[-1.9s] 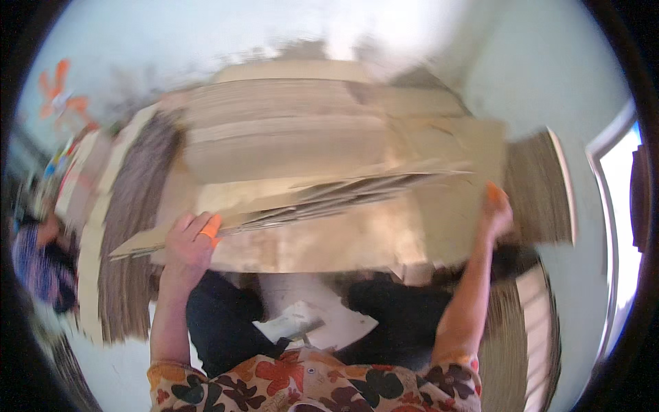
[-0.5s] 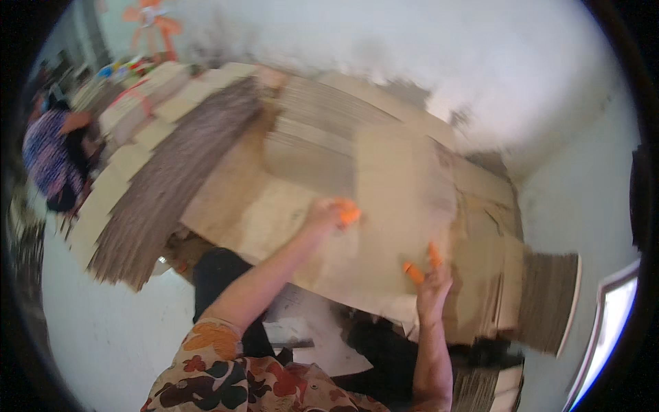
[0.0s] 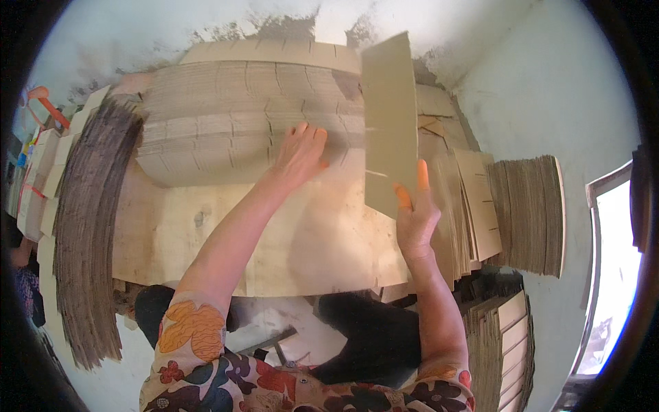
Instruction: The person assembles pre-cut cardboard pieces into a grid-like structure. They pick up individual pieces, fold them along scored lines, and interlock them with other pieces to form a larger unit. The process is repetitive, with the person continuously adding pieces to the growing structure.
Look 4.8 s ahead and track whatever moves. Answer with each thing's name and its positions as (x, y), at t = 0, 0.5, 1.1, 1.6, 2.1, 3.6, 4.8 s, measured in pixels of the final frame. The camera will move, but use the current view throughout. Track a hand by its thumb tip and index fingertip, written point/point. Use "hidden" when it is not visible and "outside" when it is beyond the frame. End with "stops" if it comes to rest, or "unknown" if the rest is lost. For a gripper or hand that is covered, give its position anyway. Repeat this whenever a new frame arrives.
short slotted cardboard strip: (389, 124) (376, 122) (361, 126) (363, 124) (363, 130) (365, 152) (370, 176)
long slotted cardboard strip: (247, 167) (248, 154) (290, 237) (325, 225) (320, 230) (327, 244) (315, 271)
long slotted cardboard strip: hidden hidden (256, 160) (252, 160) (264, 165) (319, 206) (312, 231)
left hand: (321, 158)/(319, 140) (321, 168)/(326, 165) (361, 215)/(352, 197) (314, 149)/(315, 143) (322, 150)/(323, 148) (318, 152)/(318, 134) (328, 153)/(329, 152)
right hand: (400, 187)/(425, 160) (391, 191)/(416, 163) (381, 210)/(391, 182) (386, 212)/(397, 182) (382, 217)/(396, 180) (395, 236)/(398, 200) (393, 255)/(399, 219)

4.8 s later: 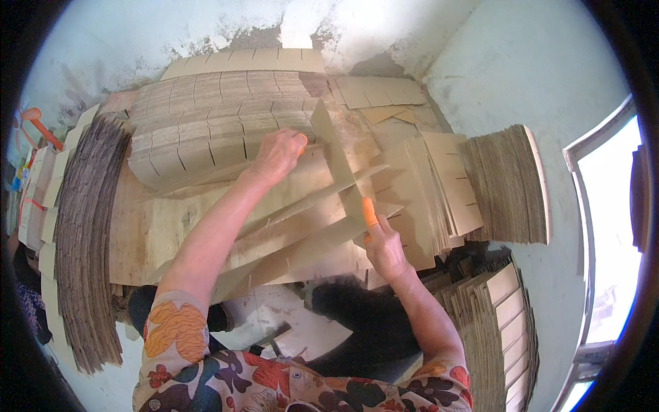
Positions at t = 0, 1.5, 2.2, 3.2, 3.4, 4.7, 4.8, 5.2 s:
short slotted cardboard strip: (340, 165) (320, 242) stops
long slotted cardboard strip: (293, 255) (285, 262) (282, 261) (258, 262) (263, 263) (248, 276) stops
long slotted cardboard strip: (283, 213) (229, 239) stops
long slotted cardboard strip: (232, 165) (213, 208) stops
bunch of short slotted cardboard strips: hidden (428, 183) (432, 187) (369, 214) (375, 212) (355, 259) stops
short slotted cardboard strip: hidden hidden hidden (378, 208) (382, 204) (311, 217) (310, 217) (305, 214)
left hand: (298, 146)/(299, 145) (253, 268)/(251, 257) (255, 269)/(253, 255) (254, 268)/(252, 261) (259, 271)/(255, 262) (297, 258)/(298, 257) stops
right hand: (368, 237)/(368, 200) (405, 222)/(433, 204) (414, 211)/(419, 201) (395, 212)/(398, 199) (404, 207)/(408, 197) (333, 214)/(326, 188) (328, 213)/(319, 188) (317, 208)/(319, 203)

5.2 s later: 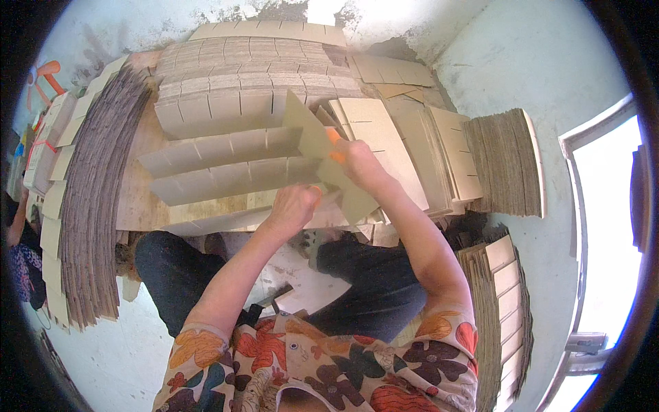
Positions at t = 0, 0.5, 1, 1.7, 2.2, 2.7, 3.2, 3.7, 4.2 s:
long slotted cardboard strip: (261, 216) (262, 216) (261, 218) (260, 219) (257, 218) (253, 218) (245, 224) (240, 225) (240, 221)
short slotted cardboard strip: (325, 158) (328, 159) (330, 163) (324, 171) (309, 160) stops
short slotted cardboard strip: hidden hidden hidden (387, 161) (383, 161) (416, 146) (315, 154) (304, 158) (293, 173)
left hand: (313, 200)/(313, 198) (311, 201)/(312, 196) (310, 199)/(309, 196) (310, 203)/(308, 201) (308, 211)/(305, 194) (299, 212)/(293, 192) (280, 217)/(280, 211) stops
right hand: (335, 156)/(337, 151) (355, 185)/(351, 153) (351, 183)/(339, 156) (345, 200)/(343, 190) (398, 164)/(410, 169) (436, 149)/(436, 149) (328, 160)/(335, 149) (319, 164)/(325, 159) (301, 175)/(309, 173)

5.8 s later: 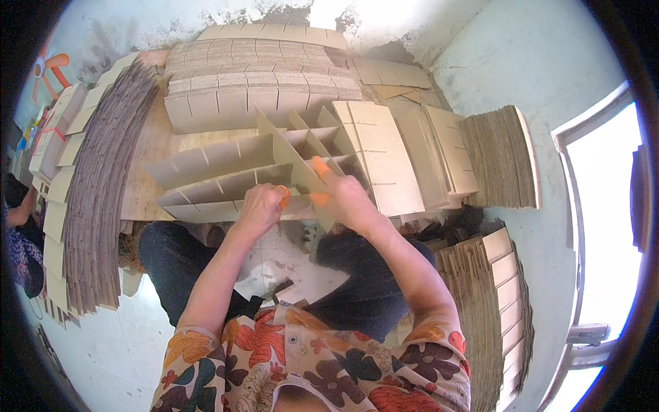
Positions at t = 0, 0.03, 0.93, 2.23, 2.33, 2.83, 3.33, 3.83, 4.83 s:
long slotted cardboard strip: (245, 209) (245, 209) (262, 211) (206, 220) stops
short slotted cardboard strip: hidden hidden (381, 157) (304, 138) (298, 147) (337, 122) (280, 154) (275, 155) (265, 171)
short slotted cardboard strip: hidden hidden hidden (264, 159) (257, 164) (181, 172) (180, 200) (189, 200) (190, 197)
left hand: (279, 201)/(281, 200) (279, 201)/(280, 200) (284, 206)/(280, 186) (265, 190)/(272, 185) (253, 187)/(260, 183) (150, 192)/(152, 187) (155, 215)/(157, 210) (162, 213)/(166, 207) (165, 212)/(169, 208)
right hand: (317, 197)/(318, 172) (318, 196)/(322, 174) (391, 161)/(403, 160) (334, 148)/(332, 165) (326, 153)/(325, 169) (359, 134)/(367, 124) (296, 164)/(300, 136) (285, 162)/(288, 142) (270, 178)/(278, 174)

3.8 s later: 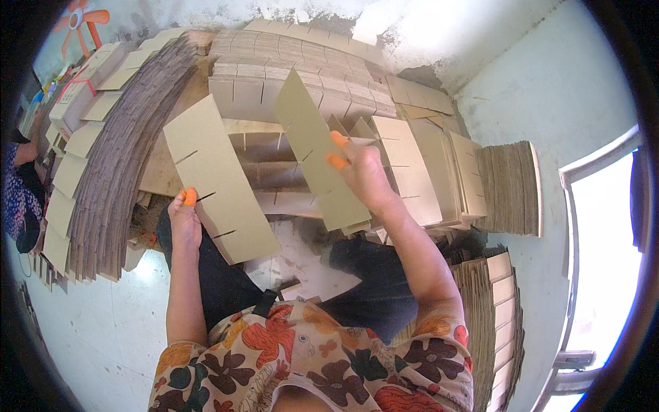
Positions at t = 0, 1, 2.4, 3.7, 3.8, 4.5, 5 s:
long slotted cardboard strip: (286, 204) (286, 204) (275, 206) (279, 202) (276, 202) (307, 200) (303, 201)
bunch of short slotted cardboard strips: (407, 170) (407, 170) (407, 170) (407, 170) (407, 170) (407, 170) (402, 157)
short slotted cardboard strip: (319, 151) (300, 166) hidden (307, 168) stops
short slotted cardboard strip: (219, 181) (222, 179) (285, 146) (263, 160) (263, 166) (256, 156) (256, 156)
short slotted cardboard strip: hidden hidden hidden hidden hidden (409, 167) (421, 153)
left hand: (190, 189)/(195, 185) (194, 189)/(198, 186) (251, 204)/(252, 203) (254, 200)/(257, 197) (257, 199)/(259, 195) (274, 209)/(283, 172) (271, 204)/(276, 170)
right hand: (331, 159)/(335, 142) (306, 173)/(314, 171) (314, 190)/(316, 153) (292, 198)/(284, 159) (290, 204)/(283, 167) (413, 184)/(433, 175) (432, 162)/(432, 169)

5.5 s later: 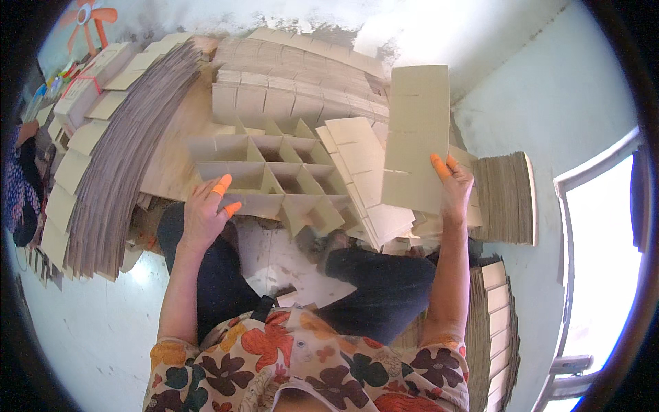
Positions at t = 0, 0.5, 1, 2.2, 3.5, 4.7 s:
long slotted cardboard strip: (276, 206) (242, 206) (239, 206) (260, 208) (295, 184) (79, 136)
bunch of short slotted cardboard strips: (362, 180) (362, 180) (362, 180) (362, 180) (385, 172) (454, 184)
short slotted cardboard strip: (417, 139) (257, 150) (243, 152) (228, 169) hidden hidden
short slotted cardboard strip: hidden hidden hidden (369, 175) (389, 174) (423, 163)
left hand: (235, 206)/(228, 178) (226, 202)/(227, 196) (227, 201)/(227, 197) (230, 201)/(230, 192) (264, 172)/(266, 162) (97, 133)/(83, 124)
right hand: (433, 160)/(436, 152) (272, 164)/(280, 133) (254, 164)/(260, 135) (241, 183)/(246, 182) (404, 170)/(413, 161) (443, 165)/(439, 163)

